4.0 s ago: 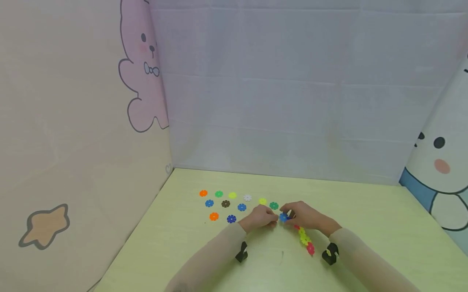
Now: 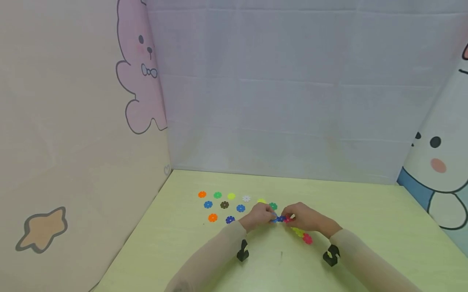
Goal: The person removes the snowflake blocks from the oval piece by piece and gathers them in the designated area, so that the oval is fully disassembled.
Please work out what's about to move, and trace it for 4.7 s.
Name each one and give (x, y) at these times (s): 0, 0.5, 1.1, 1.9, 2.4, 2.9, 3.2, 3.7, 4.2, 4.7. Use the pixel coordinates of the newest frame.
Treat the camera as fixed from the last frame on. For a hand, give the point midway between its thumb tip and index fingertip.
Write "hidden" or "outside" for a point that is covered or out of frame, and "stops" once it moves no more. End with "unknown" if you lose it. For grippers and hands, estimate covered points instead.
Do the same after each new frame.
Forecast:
light blue snowflake block: (275, 220) (270, 218) (265, 221) (265, 232) stops
left hand: (274, 218) (271, 216) (264, 218) (263, 230) (263, 229) (269, 222) (274, 218) stops

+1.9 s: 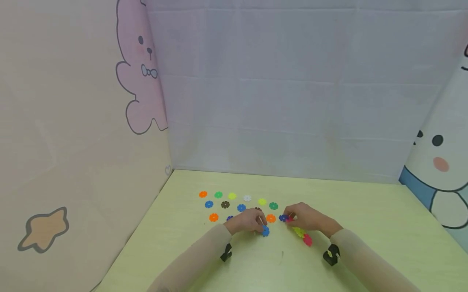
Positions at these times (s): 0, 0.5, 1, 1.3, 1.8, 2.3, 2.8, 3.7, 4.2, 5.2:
dark blue snowflake block: (283, 218) (283, 218) (281, 218) (280, 217) (279, 216) (280, 216) (278, 216) (279, 213) (278, 213) (263, 218)
yellow snowflake block: (297, 230) (297, 230) (295, 230) (295, 229) (294, 228) hidden hidden (291, 214) (291, 214) hidden
pink snowflake block: (308, 240) (308, 240) (307, 239) (306, 237) (304, 236) (307, 232) (306, 231) (306, 229) (306, 230) (312, 231)
left hand: (264, 229) (264, 228) (269, 222) (274, 217) (276, 217) (276, 218) (276, 218) (279, 214) (278, 215) (262, 218)

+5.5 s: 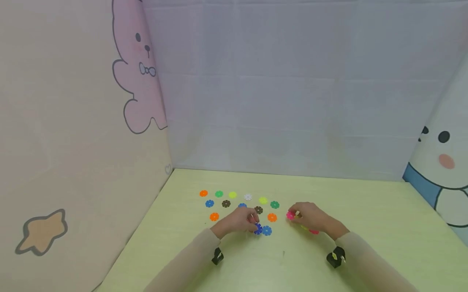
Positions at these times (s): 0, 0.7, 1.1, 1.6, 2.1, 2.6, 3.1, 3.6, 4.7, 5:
dark blue snowflake block: (258, 230) (248, 234) stops
pink snowflake block: (290, 216) (290, 215) (290, 217) (290, 216) (288, 214) (277, 212) (276, 213) (273, 211) (270, 209) (270, 209)
yellow snowflake block: (305, 227) (305, 228) (305, 230) (304, 229) (303, 227) (298, 223) (292, 219) (287, 214) (284, 213) (284, 212)
pink snowflake block: (314, 231) (313, 233) (314, 234) (313, 233) (312, 231) (302, 227) hidden hidden (290, 212) (290, 212)
left hand: (257, 228) (248, 231) (246, 232) (246, 231) (254, 222) (272, 216) (274, 215) (272, 212) stops
right hand: (288, 219) (288, 219) (289, 220) (288, 220) (286, 217) (276, 215) (272, 212) (276, 213) stops

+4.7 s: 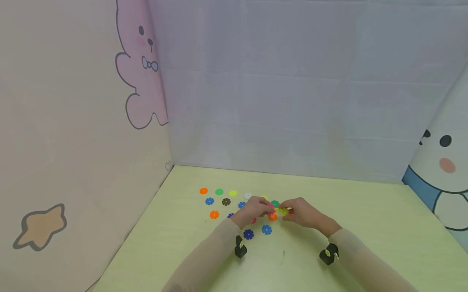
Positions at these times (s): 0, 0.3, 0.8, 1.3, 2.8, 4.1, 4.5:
pink snowflake block: (271, 208) (271, 208) (273, 210) (282, 221) (285, 234) stops
yellow snowflake block: (280, 211) (280, 211) (284, 210) (294, 209) (290, 210) (282, 213) (281, 211)
yellow snowflake block: (285, 213) (285, 211) (289, 212) (299, 212) (296, 212) (287, 214) (286, 213)
left hand: (273, 210) (273, 208) (275, 211) (281, 222) (283, 231) (276, 213) (275, 213)
right hand: (279, 215) (280, 215) (284, 214) (294, 213) (290, 214) (282, 215) (282, 215)

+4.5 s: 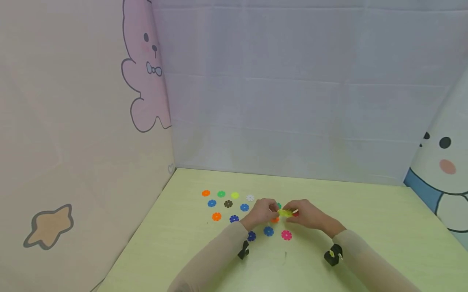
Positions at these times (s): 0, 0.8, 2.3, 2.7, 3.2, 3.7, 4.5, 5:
yellow snowflake block: (282, 213) (280, 212) (276, 208) (274, 206) (283, 217) (287, 222) stops
yellow snowflake block: (288, 214) (286, 213) (290, 213) (295, 213) stops
pink snowflake block: (295, 214) (295, 213) (299, 212) (304, 213) stops
left hand: (277, 214) (278, 214) (277, 211) (277, 210) (282, 216) (285, 221) (285, 218) (282, 214)
right hand: (284, 216) (284, 215) (288, 214) (293, 214) stops

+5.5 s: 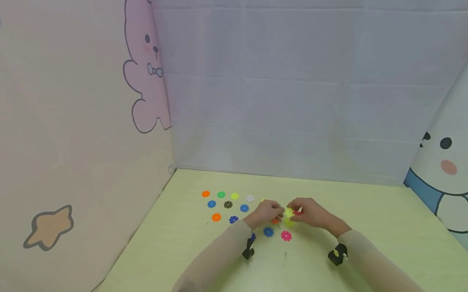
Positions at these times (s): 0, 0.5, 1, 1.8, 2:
pink snowflake block: (298, 213) (296, 214) (291, 211) stops

